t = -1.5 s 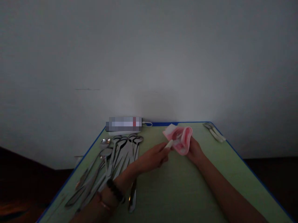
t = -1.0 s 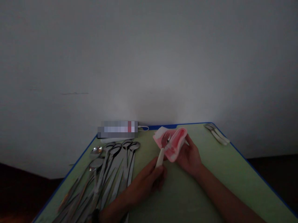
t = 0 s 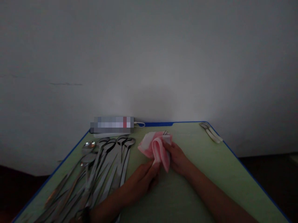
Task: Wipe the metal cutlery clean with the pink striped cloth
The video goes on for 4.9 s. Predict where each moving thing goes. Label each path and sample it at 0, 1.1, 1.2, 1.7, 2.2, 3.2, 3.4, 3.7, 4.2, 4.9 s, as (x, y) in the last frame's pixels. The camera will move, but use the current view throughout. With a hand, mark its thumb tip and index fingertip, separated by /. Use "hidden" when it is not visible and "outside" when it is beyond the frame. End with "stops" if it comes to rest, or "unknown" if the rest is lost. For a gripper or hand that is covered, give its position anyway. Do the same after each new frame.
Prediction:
pink and white striped cloth: (157, 147) (160, 145) (161, 144) (163, 144) (161, 144) (160, 158) (163, 157) (159, 155) (162, 153) (165, 158)
metal fork with white handle: (157, 158) (159, 157) (157, 148) (149, 141) (149, 139) (138, 138) (144, 140) (142, 140) (146, 142) (145, 142)
left hand: (158, 164)/(156, 181) (160, 165)/(161, 176) (158, 163)/(161, 172) (152, 157)/(158, 162) (155, 157)/(161, 153) (141, 151)/(148, 145) (145, 151)/(151, 148) (143, 150)/(148, 149) (149, 153)/(156, 154) (147, 154)/(153, 159)
right hand: (164, 142)/(160, 144) (169, 147)/(166, 144) (170, 146)/(167, 142) (175, 138)/(168, 139) (172, 138)/(165, 140) (165, 146)/(160, 139) (170, 144)/(168, 137) (165, 167)/(169, 162) (174, 154)/(175, 155) (173, 154)/(176, 150)

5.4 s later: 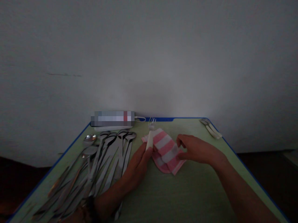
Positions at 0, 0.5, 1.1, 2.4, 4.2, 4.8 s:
pink and white striped cloth: (166, 151) (163, 149) (166, 149) (164, 154) (169, 139) (161, 137)
metal fork with white handle: (150, 135) (149, 137) (149, 137) (139, 131) (163, 146) (159, 154)
left hand: (151, 148)/(157, 151) (150, 146)/(154, 155) (150, 146)/(154, 156) (139, 142)/(146, 137) (161, 163)/(165, 164) (161, 161)/(167, 161)
right hand: (179, 159)/(178, 150) (173, 159)/(174, 158) (170, 135)/(172, 140) (171, 150)/(172, 142) (171, 130)/(164, 131) (168, 134)/(163, 132)

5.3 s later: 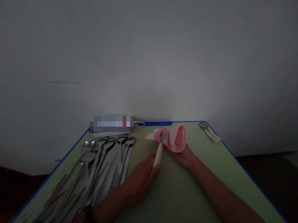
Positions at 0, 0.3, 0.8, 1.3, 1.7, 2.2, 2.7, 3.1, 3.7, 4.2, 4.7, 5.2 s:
pink and white striped cloth: (170, 137) (166, 139) (158, 144) (161, 143) (162, 142) (166, 137) (163, 141) (160, 141) (162, 140) (161, 140) (163, 137) (166, 138)
metal fork with white handle: (160, 149) (163, 150) (159, 158) (161, 160) (157, 153) (161, 148) (156, 142) (161, 156) (165, 155) (164, 154) (163, 156) (160, 148)
left hand: (159, 166)/(163, 164) (159, 168)/(163, 169) (160, 169)/(164, 164) (161, 171)/(165, 171) (154, 161)/(158, 163) (153, 161)/(159, 160) (151, 158)/(156, 158) (159, 166)/(164, 166) (162, 176)/(170, 174) (161, 167)/(160, 171) (162, 171)/(157, 178) (158, 163)/(155, 173)

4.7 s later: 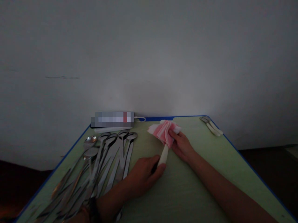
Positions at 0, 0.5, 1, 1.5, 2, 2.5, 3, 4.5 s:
pink and white striped cloth: (165, 132) (168, 133) (167, 136) (165, 137) (163, 136) (166, 135) (163, 139) (164, 136)
metal fork with white handle: (165, 151) (162, 143) (165, 144) (164, 156) (162, 151) (167, 152) (165, 156) (166, 155)
left hand: (164, 164)/(160, 172) (160, 157)/(157, 167) (164, 162)/(160, 168) (166, 166)/(160, 171) (163, 160)/(160, 167) (165, 165)/(162, 171) (164, 164)/(161, 172) (167, 169)/(163, 172)
right hand: (170, 131)/(169, 128) (176, 132)/(173, 128) (173, 130)/(167, 130) (168, 135)/(167, 133) (170, 131)/(167, 130) (175, 128)/(168, 134) (167, 137)/(165, 134) (172, 130)/(167, 130)

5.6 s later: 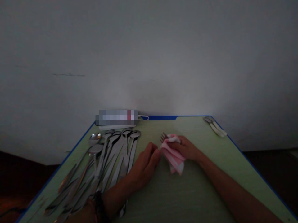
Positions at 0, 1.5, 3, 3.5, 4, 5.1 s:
pink and white striped cloth: (173, 153) (178, 174) (182, 172) (181, 171) (176, 171) (185, 165)
metal fork with white handle: (166, 141) hidden (165, 155) (163, 153) hidden (165, 150)
left hand: (159, 151)/(159, 159) (164, 154)/(162, 163) (162, 151)/(160, 164) (165, 153)/(169, 155) (162, 149)/(164, 156) (159, 145)/(153, 151)
right hand: (169, 145)/(167, 147) (165, 164)/(176, 168) (175, 160)/(169, 161) (173, 157)/(169, 158) (165, 162)/(171, 166) (172, 154)/(174, 159)

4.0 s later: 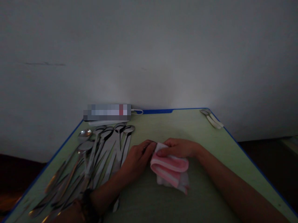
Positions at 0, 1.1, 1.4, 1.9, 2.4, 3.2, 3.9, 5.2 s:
pink and white striped cloth: (170, 167) (179, 160) (175, 166) (168, 169) (179, 160) (186, 152) (185, 158) (180, 166)
metal fork with white handle: hidden (158, 145) (154, 149) (146, 147) (157, 147) (165, 146) (165, 144) hidden
left hand: (155, 144)/(158, 151) (151, 140)/(145, 147) (152, 141)/(150, 153) (154, 143)/(151, 144) (149, 138)/(147, 139) (160, 152)/(161, 152) (156, 147)/(158, 138) (161, 152)/(157, 160)
right hand: (159, 157)/(165, 161) (166, 149)/(168, 154) (161, 154)/(166, 160) (154, 161)/(166, 164) (168, 151)/(174, 157) (175, 138)/(177, 143) (173, 147)/(175, 150) (168, 156)/(175, 158)

